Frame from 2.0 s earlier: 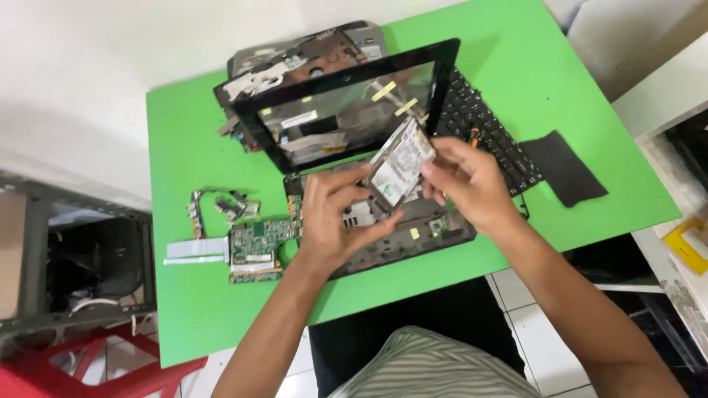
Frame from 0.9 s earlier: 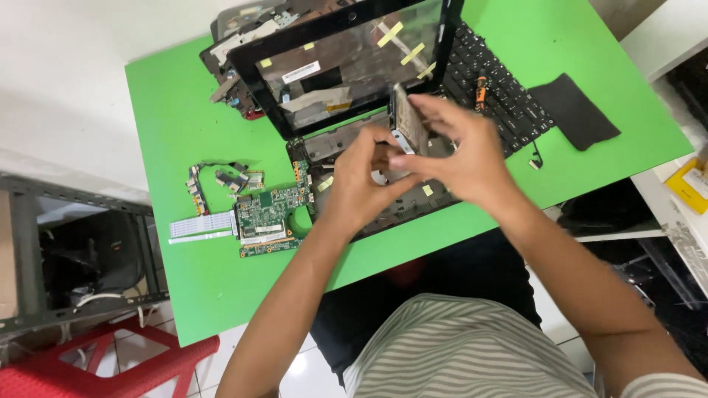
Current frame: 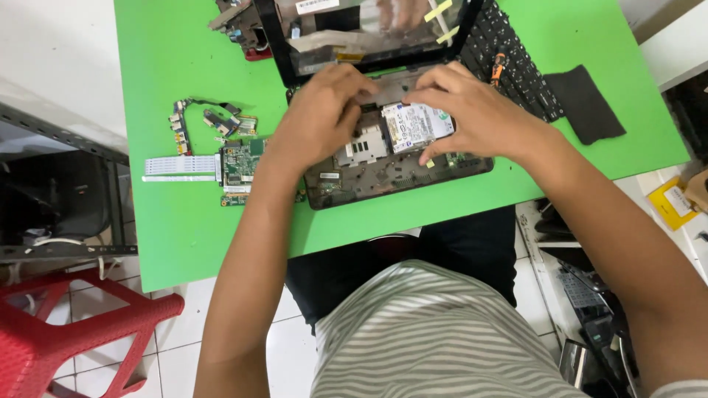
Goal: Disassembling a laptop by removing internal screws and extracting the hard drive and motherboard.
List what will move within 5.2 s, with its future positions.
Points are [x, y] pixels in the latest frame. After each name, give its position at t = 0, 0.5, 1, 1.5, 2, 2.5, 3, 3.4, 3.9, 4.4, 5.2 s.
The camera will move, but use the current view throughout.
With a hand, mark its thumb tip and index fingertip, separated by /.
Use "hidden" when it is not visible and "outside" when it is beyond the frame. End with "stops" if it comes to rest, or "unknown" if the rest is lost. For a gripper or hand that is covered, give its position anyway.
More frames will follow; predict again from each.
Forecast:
hard drive in metal caddy: [418, 125] [419, 126] [421, 123] [421, 123] [425, 123] [423, 121] [425, 123] [429, 127] [429, 123] [430, 119] [430, 86]
left hand: [349, 102]/[374, 94] [412, 167]/[413, 100] [409, 157]/[419, 96] [416, 158]/[422, 96] [414, 161]/[422, 101] [414, 159]/[430, 92] [420, 163]/[434, 88] [418, 159]/[449, 109] [431, 149]/[452, 121] [428, 146]/[446, 104] [421, 108]/[420, 68]
right hand: [424, 165]/[404, 101] [419, 165]/[410, 94] [442, 146]/[423, 95] [443, 148]/[425, 82] [446, 152]/[434, 84] [448, 148]/[441, 89] [451, 150]/[444, 96] [488, 96]/[486, 72] [489, 90]/[492, 82] [500, 84]/[506, 93] unknown

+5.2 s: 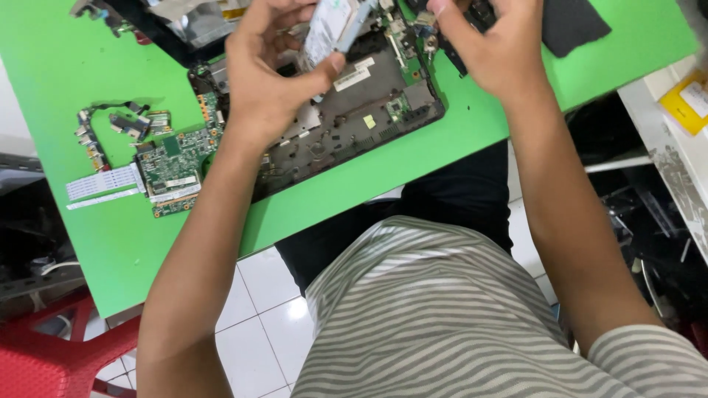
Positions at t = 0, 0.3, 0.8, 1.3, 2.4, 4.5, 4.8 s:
hard drive in metal caddy: [336, 27] [324, 38] [351, 40] [354, 70] [352, 76] stops
left hand: [336, 57]/[315, 5] [339, 54]/outside [278, 17]/[276, 13] [334, 120]/[321, 22] [340, 121]/[322, 51] [285, 75]/[310, 54] [219, 51]/[258, 45]

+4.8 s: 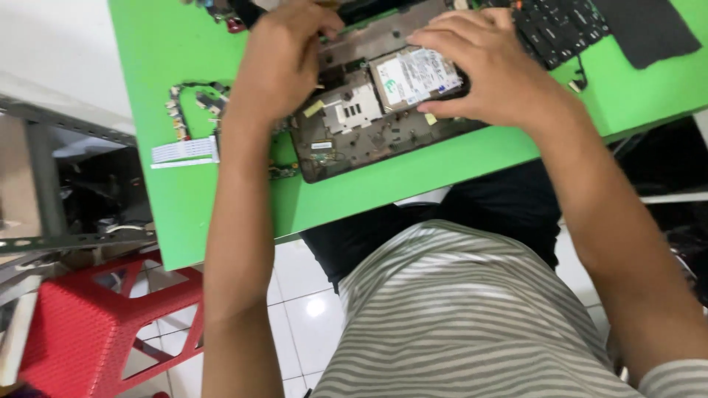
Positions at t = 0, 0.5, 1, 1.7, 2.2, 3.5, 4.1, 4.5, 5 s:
hard drive in metal caddy: [417, 76] [416, 74] [420, 71] [433, 20] [402, 19] [426, 24] [424, 69] [416, 74] [415, 77]
left hand: [303, 42]/[337, 38] [360, 81]/[337, 106] [390, 118]/[386, 111] [389, 48]/outside [350, 8]/[367, 10] [384, 42]/[381, 48] [375, 39]/[361, 68] [369, 49]/[362, 59] [369, 73]/[375, 71]
right hand: [424, 112]/[410, 40] [429, 105]/[413, 55] [438, 93]/[429, 47] [450, 21]/[441, 7] [482, 26]/[478, 15] [444, 81]/[460, 1] [450, 104]/[415, 39] [442, 104]/[409, 42] [440, 105]/[405, 49]

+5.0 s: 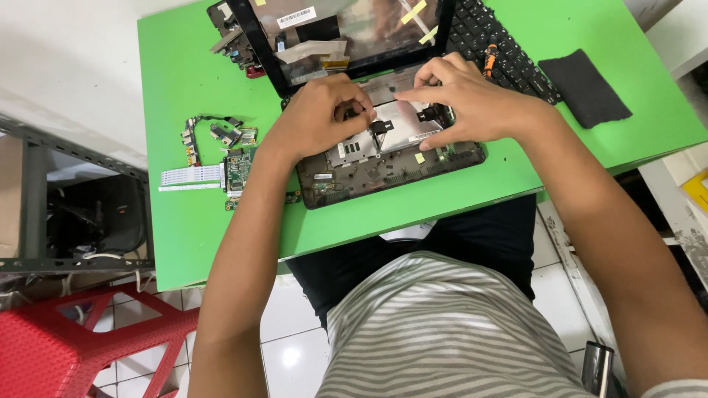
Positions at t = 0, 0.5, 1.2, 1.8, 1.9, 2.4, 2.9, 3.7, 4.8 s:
left hand: [367, 118]/[371, 117] [386, 162]/[372, 111] [383, 157]/[378, 120] [399, 153]/[395, 104] [399, 153]/[395, 105] [396, 155]/[399, 120] [383, 141]/[386, 125] [388, 135]/[385, 119] [375, 126]/[375, 114]
right hand: [426, 149]/[397, 102] [423, 151]/[407, 86] [513, 53]/[500, 44] [498, 60]/[486, 54] [495, 63]/[483, 57] [485, 70]/[472, 67] [485, 70]/[471, 71] [403, 146]/[406, 145] [414, 140]/[397, 133]

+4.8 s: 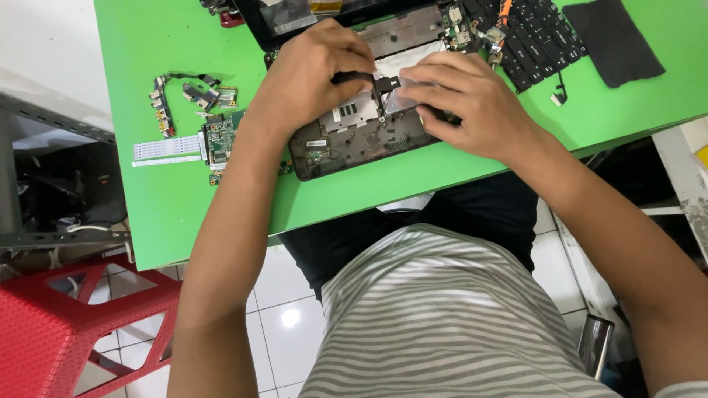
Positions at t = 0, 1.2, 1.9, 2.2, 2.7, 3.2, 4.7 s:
hard drive in metal caddy: [410, 77] [411, 72] [410, 67] [408, 56] [409, 45] [414, 65] [411, 60]
left hand: [373, 87]/[373, 72] [371, 85]/[374, 44] [361, 72]/[354, 66] [355, 68]/[349, 44] [361, 48]/[356, 43] [410, 96]/[379, 36] [360, 55]/[356, 60]
right hand: [417, 103]/[399, 95] [437, 65]/[424, 46] [480, 54]/[472, 47] [477, 61]/[467, 60] [502, 37]/[493, 50] [504, 37]/[493, 52] [494, 47]/[482, 54]

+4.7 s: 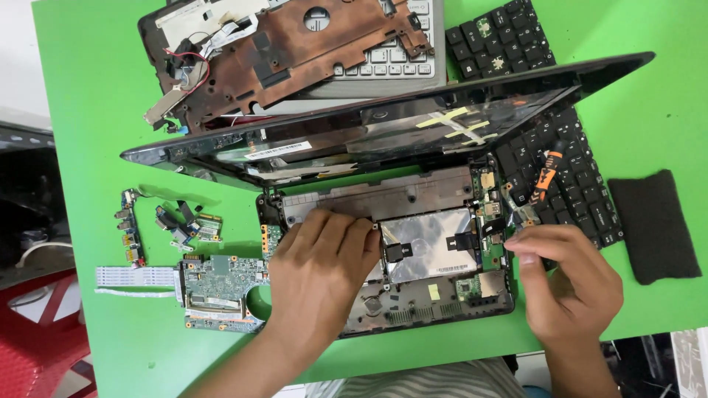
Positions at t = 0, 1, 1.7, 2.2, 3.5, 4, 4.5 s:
hard drive in metal caddy: [429, 245] [437, 251] [421, 296] [440, 253] [436, 249] [432, 247] [431, 246]
left hand: [370, 222]/[365, 229] [386, 237]/[382, 240] [459, 272]/[451, 278] [425, 318]/[408, 224] [432, 294]/[425, 221] [412, 284]/[396, 225] [411, 281]/[397, 232]
right hand: [526, 247]/[511, 248] [463, 260]/[466, 231] [459, 284]/[467, 203] [474, 281]/[492, 209] [509, 264]/[496, 255] [471, 286]/[480, 258] [491, 270]/[484, 259]

